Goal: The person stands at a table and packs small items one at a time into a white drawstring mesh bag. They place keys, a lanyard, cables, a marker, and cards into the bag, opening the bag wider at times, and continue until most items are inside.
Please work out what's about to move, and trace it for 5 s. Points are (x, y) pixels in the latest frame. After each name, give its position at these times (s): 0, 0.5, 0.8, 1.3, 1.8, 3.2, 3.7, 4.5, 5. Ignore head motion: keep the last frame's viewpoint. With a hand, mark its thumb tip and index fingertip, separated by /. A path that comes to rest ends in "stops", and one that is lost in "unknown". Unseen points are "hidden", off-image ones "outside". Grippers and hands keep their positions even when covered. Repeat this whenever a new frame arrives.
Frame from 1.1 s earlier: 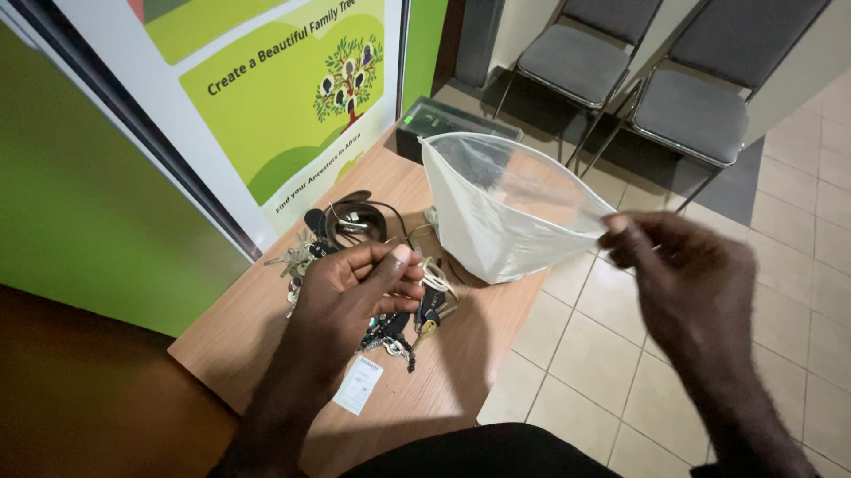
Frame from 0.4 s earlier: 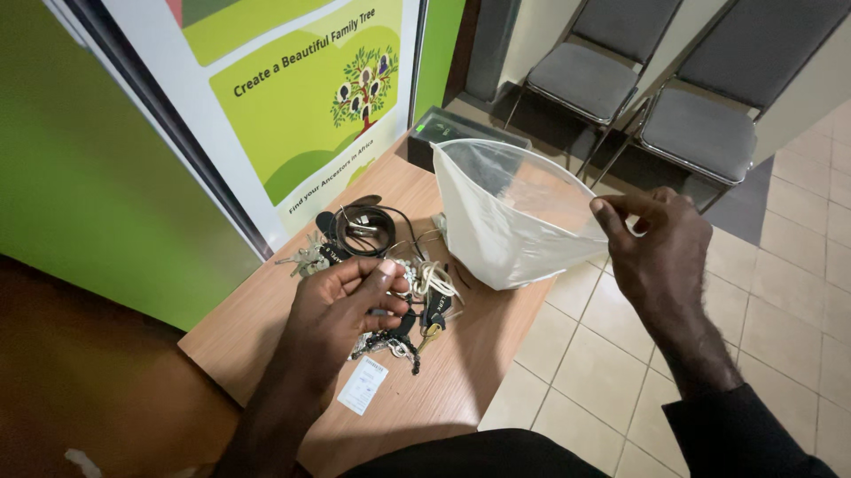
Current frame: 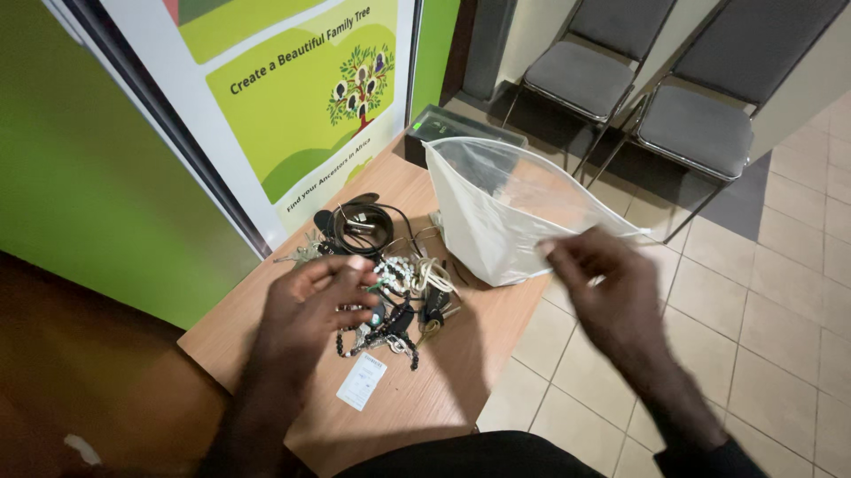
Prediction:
left hand: (356, 266)/(372, 277) (333, 338)/(342, 340) (389, 403)/(391, 403) (388, 370)/(392, 368) (427, 332)/(428, 332) (424, 281)/(427, 285) (444, 262)/(447, 270) (479, 252)/(483, 279) (489, 199)/(494, 240)
right hand: (550, 256)/(550, 255) (476, 380)/(465, 366) (465, 417)/(457, 403) (453, 409)/(446, 394) (476, 373)/(463, 352) (465, 308)/(450, 294) (475, 303)/(467, 291) (497, 311)/(486, 295) (548, 247)/(542, 233)

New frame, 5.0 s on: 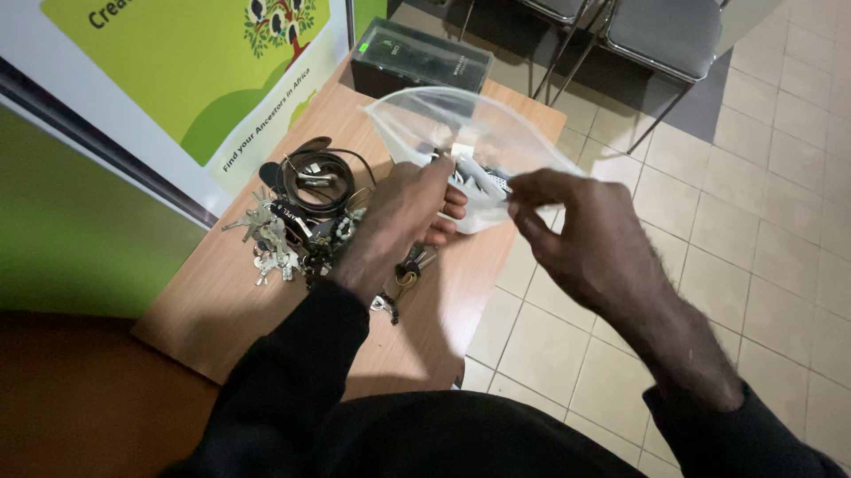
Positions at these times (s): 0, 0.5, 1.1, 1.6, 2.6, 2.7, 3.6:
white translucent bag: (472, 157) (490, 153) (498, 168) (478, 186) (485, 207) (486, 208) (482, 175)
left hand: (450, 157)/(458, 203) (461, 184)/(463, 214) (454, 225)/(459, 255) (452, 249)/(459, 269) (457, 255)/(462, 281) (455, 256)/(461, 281) (448, 171)/(466, 185)
right hand: (519, 215)/(512, 197) (540, 177)/(566, 124) (542, 188)/(579, 130) (505, 199)/(488, 189) (467, 248)/(472, 246) (478, 250)/(484, 253) (478, 371)/(462, 358)

